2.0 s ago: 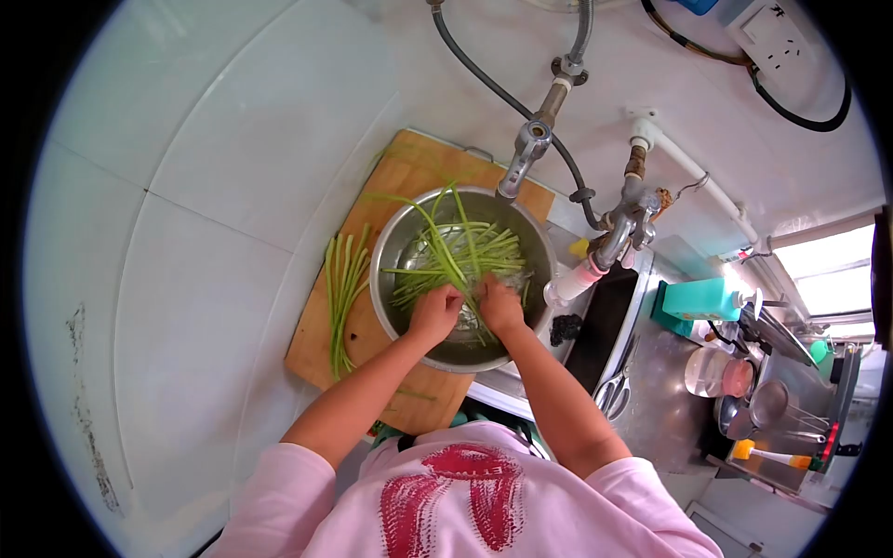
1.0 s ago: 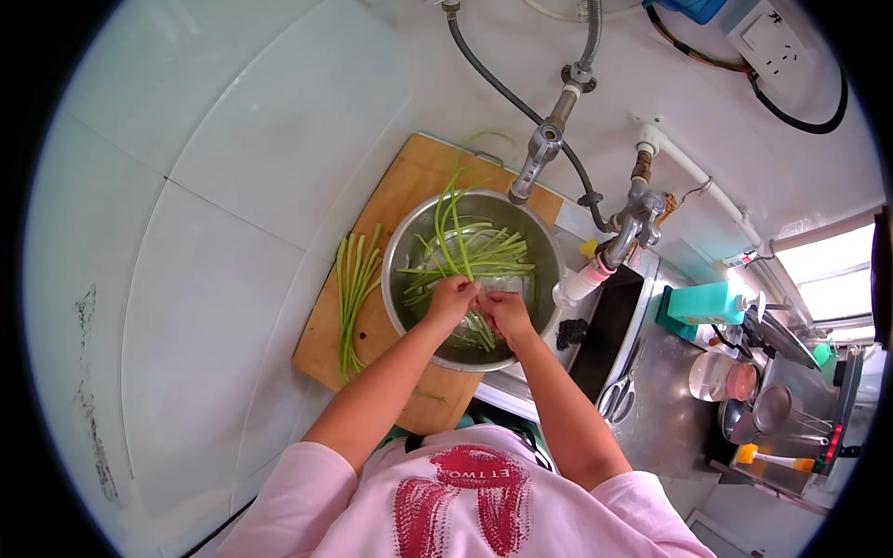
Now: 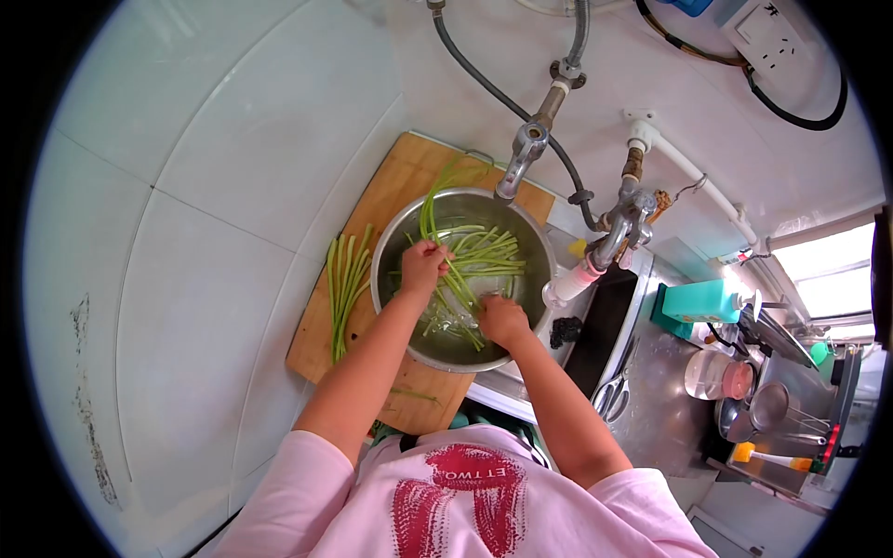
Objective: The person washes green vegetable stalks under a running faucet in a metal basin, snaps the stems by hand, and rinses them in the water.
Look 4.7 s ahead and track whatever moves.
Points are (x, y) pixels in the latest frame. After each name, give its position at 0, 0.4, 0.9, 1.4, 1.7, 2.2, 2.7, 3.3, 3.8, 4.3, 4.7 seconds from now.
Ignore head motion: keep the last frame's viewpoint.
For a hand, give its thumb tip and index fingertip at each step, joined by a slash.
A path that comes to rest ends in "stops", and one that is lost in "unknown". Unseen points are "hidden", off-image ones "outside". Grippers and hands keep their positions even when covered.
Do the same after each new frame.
bunch of long green stalks: (445, 268) (434, 260) (443, 253) (461, 247) (450, 252) (457, 246) (449, 254) (441, 254) (437, 264) (428, 263) (423, 267)
left hand: (446, 246)/(446, 250) (442, 265)/(439, 260) (464, 288)/(463, 299) (449, 266)/(450, 268) (470, 297)/(464, 298) (464, 293)/(456, 286) (449, 262)/(449, 274) (458, 280)/(457, 276) (441, 255)/(442, 254) (442, 272)/(442, 269) (429, 268)/(423, 261)
right hand: (484, 312)/(487, 309) (451, 300)/(465, 288) (466, 289)/(470, 302) (478, 292)/(488, 294) (481, 299)/(484, 290) (491, 287)/(498, 285) (467, 293)/(472, 312) (459, 300)/(461, 299) (476, 316)/(478, 314) (467, 317)/(475, 304) (494, 312)/(490, 291)

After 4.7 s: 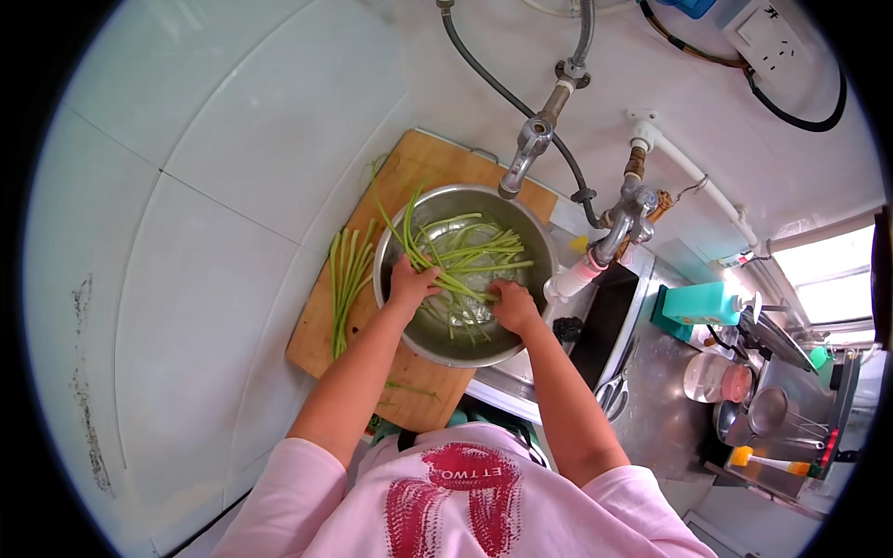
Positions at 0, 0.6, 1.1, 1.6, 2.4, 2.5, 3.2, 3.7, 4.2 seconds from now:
bunch of long green stalks: (426, 262) (433, 265) (429, 265) (445, 268) (426, 257) (432, 255) (434, 265) (471, 283) (466, 292)
left hand: (432, 263)/(426, 256) (451, 274)/(445, 266) (443, 270)/(435, 261) (455, 282)/(455, 269) (467, 292)/(466, 286) (464, 286)/(459, 277) (445, 265)/(447, 266) (438, 269)/(437, 270) (432, 275)/(426, 271)
right hand: (496, 308)/(491, 287) (493, 288)/(483, 281) (491, 293)/(494, 274) (467, 307)/(465, 296) (475, 300)/(470, 284) (475, 300)/(475, 286) (481, 321)/(486, 304) (483, 300)/(491, 293) (486, 289)/(487, 287)

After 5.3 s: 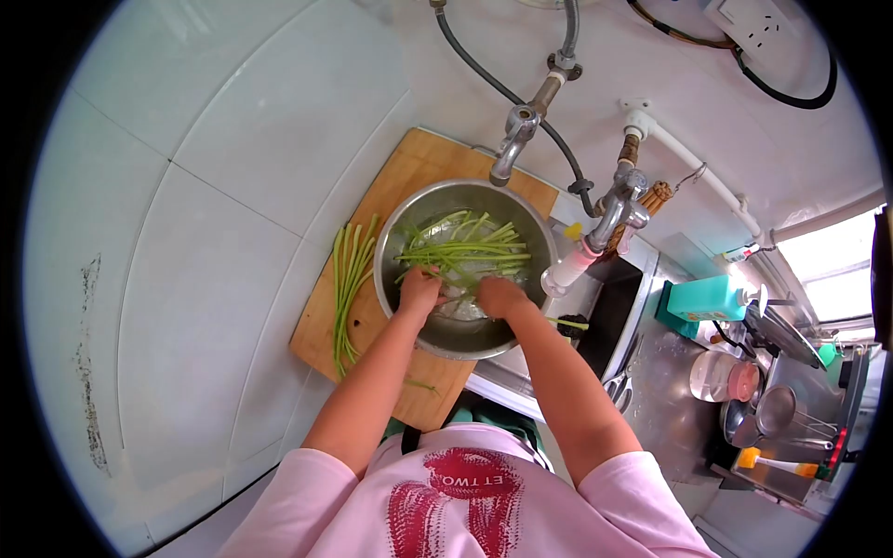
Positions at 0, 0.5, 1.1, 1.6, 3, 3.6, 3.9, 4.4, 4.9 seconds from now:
bunch of long green stalks: (463, 283) (465, 276) (472, 276) (466, 286) (458, 259) (453, 253) (444, 249) (460, 240) (461, 243)
left hand: (441, 277)/(437, 269) (435, 284)/(415, 260) (438, 287)/(447, 275) (437, 317)/(448, 310) (455, 312)/(460, 305) (473, 316)/(470, 308) (463, 310)/(461, 302) (451, 323)/(461, 307) (459, 320)/(470, 303)
right hand: (483, 294)/(484, 292) (489, 292)/(495, 289) (492, 286)/(500, 285) (492, 293)/(499, 291) (458, 256)/(450, 233) (442, 288)/(435, 272) (433, 286)/(430, 281) (447, 257)/(438, 251) (447, 264)/(443, 249)

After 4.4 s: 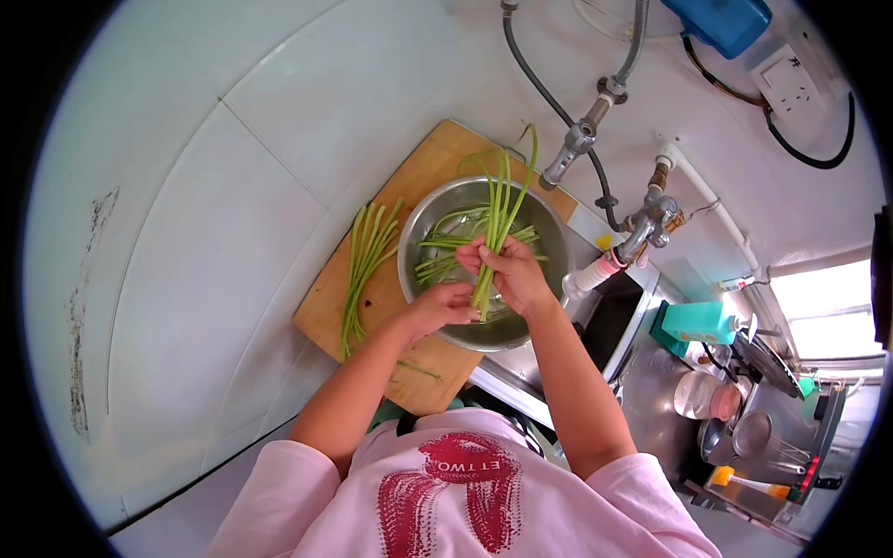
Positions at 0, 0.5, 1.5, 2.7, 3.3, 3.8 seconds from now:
bunch of long green stalks: (495, 234) (496, 237) (475, 246) (455, 220) (483, 249) (495, 212)
bunch of long green stalks: (361, 265) (361, 265) (361, 265) (364, 256) (465, 221) (489, 213)
left hand: (475, 313)/(484, 299) (483, 311)/(493, 296) (475, 315)/(475, 300) (341, 277)/(329, 267) (445, 260)/(459, 240) (403, 302)/(421, 306)
right hand: (483, 249)/(474, 242) (482, 255)/(478, 241) (465, 283)/(460, 265) (444, 247)/(441, 234) (457, 271)/(466, 259) (471, 223)/(476, 216)

